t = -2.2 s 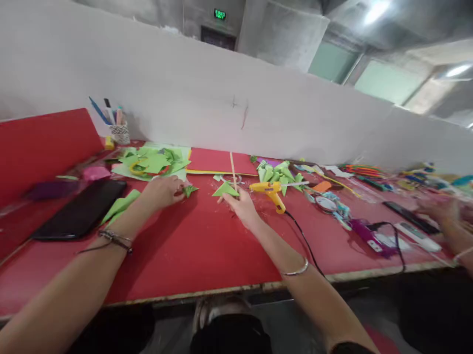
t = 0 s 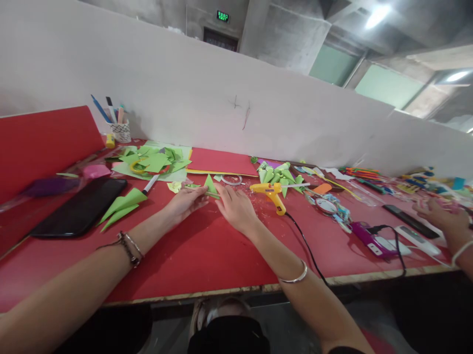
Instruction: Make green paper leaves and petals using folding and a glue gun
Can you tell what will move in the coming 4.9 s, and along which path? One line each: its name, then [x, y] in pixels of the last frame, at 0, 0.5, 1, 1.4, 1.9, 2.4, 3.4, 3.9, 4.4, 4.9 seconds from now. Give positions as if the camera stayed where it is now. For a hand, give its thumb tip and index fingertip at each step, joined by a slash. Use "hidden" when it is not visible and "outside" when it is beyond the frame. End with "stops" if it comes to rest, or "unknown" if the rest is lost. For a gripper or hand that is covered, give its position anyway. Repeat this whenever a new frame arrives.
thin wooden stick: [201, 189] [200, 192] [200, 195] [200, 197] [200, 193] [202, 196] [207, 199] [204, 192] [203, 191] [207, 193]
right hand: [218, 200]/[215, 186] [218, 202]/[218, 190] [218, 205]/[219, 199] [218, 205]/[217, 196] [223, 201]/[213, 193] [222, 201]/[214, 195] [218, 203]/[219, 216] [218, 201]/[215, 195] [219, 201]/[218, 202] [220, 201]/[220, 209]

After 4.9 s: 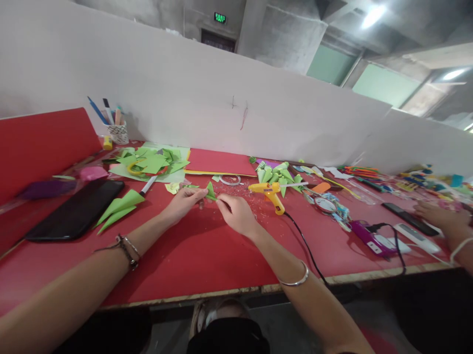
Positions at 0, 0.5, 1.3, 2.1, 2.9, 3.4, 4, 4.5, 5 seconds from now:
thin wooden stick: [205, 194] [208, 192] [206, 198] [213, 203] [211, 209] [209, 201] [207, 191] [224, 187] [207, 193]
folded green paper leaf: [211, 192] [213, 191] [208, 200] [212, 203] [209, 204] [207, 196] [178, 174] [178, 177] [196, 204]
left hand: [208, 190]/[209, 205] [211, 193]/[210, 203] [208, 192]/[210, 202] [212, 196]/[211, 212] [210, 195]/[202, 207] [206, 188]/[207, 197] [172, 164]/[175, 172] [175, 168]/[179, 178] [190, 186]/[190, 184]
right hand: [219, 201]/[218, 209] [216, 202]/[212, 206] [213, 204]/[217, 216] [217, 204]/[222, 217] [211, 211]/[212, 220] [215, 207]/[211, 215] [217, 200]/[215, 210] [225, 198]/[220, 194] [215, 209]/[214, 190]

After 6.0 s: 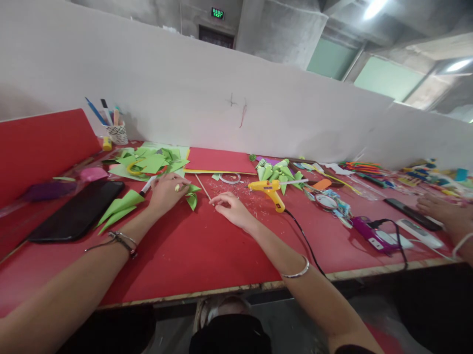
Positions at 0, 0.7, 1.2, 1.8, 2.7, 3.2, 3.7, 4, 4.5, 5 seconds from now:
curled green paper leaf: [194, 189] [209, 199] [205, 195] [209, 194] [209, 191] [212, 195] stops
left hand: [188, 186]/[188, 186] [206, 195]/[209, 197] [203, 191]/[206, 193] [200, 194]/[205, 193] [204, 194]/[198, 199] [206, 196]/[201, 200] [206, 196]/[200, 200] [207, 197]/[202, 201] [204, 197]/[200, 201] [204, 199]/[198, 201]
right hand: [217, 207]/[210, 204] [213, 206]/[209, 188] [216, 201]/[215, 194] [219, 199]/[215, 184] [218, 200]/[213, 187] [211, 205]/[212, 183] [213, 203]/[218, 183] [213, 205]/[217, 178] [214, 204]/[216, 179] [217, 199]/[222, 193]

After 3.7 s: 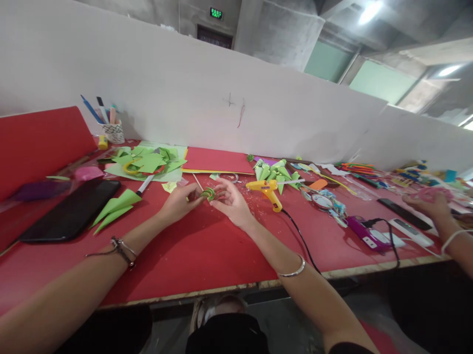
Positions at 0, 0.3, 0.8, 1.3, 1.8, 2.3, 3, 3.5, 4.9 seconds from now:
left hand: [203, 196]/[198, 200] [204, 197]/[199, 201] [202, 197]/[198, 201] [202, 198]/[195, 201] [204, 199]/[204, 204] [204, 198]/[197, 205] [208, 199]/[210, 188] [209, 199]/[211, 190] [209, 202]/[207, 177]
right hand: [211, 203]/[215, 183] [211, 204]/[215, 178] [212, 204]/[214, 179] [215, 199]/[220, 193] [208, 208]/[212, 210] [213, 200]/[213, 184] [209, 205]/[202, 193] [210, 206]/[203, 195] [217, 198]/[218, 187]

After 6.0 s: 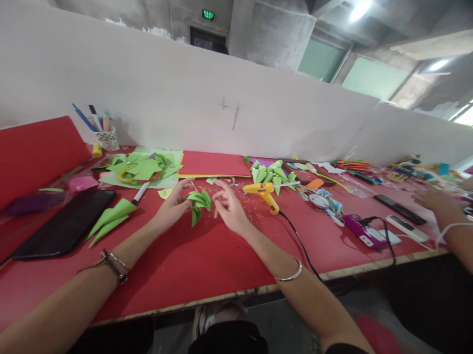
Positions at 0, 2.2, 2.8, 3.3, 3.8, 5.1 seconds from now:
folded green paper leaf: [195, 216] [195, 216] [195, 216] [195, 216] [199, 218] [199, 201]
curled green paper leaf: [200, 201] [215, 198] [213, 199] stops
right hand: [217, 202]/[213, 184] [216, 208]/[217, 198] [217, 207]/[216, 197] [209, 219]/[203, 215] [207, 219]/[202, 216] [209, 209]/[211, 211]

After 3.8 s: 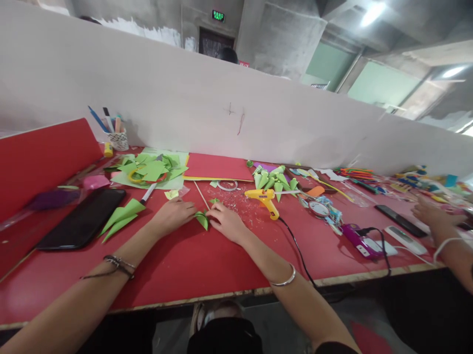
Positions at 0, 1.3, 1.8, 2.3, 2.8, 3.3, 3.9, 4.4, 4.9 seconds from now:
thin wooden stick: [202, 196] [202, 196] [202, 196] [202, 196] [202, 196] [202, 196] [191, 186] [190, 194] [190, 194]
folded green paper leaf: [202, 219] [203, 204] [203, 205] [201, 208] [202, 207] [213, 196] [221, 191] [223, 190] [212, 209]
curled green paper leaf: [216, 203] [216, 203] [216, 203] [216, 203] [216, 203] [216, 203] [216, 203] [222, 209] [198, 209]
left hand: [195, 214]/[193, 215] [191, 206]/[188, 209] [191, 205]/[188, 208] [193, 205]/[189, 209] [192, 205]/[188, 210] [192, 203]/[193, 205] [205, 206]/[208, 199] [213, 210]/[217, 206] [195, 213]/[200, 207]
right hand: [210, 221]/[205, 218] [212, 212]/[214, 214] [210, 215]/[211, 212] [209, 216]/[207, 210] [210, 214]/[208, 212] [218, 204]/[217, 206] [224, 200]/[223, 201] [226, 198]/[225, 200] [215, 214]/[216, 215]

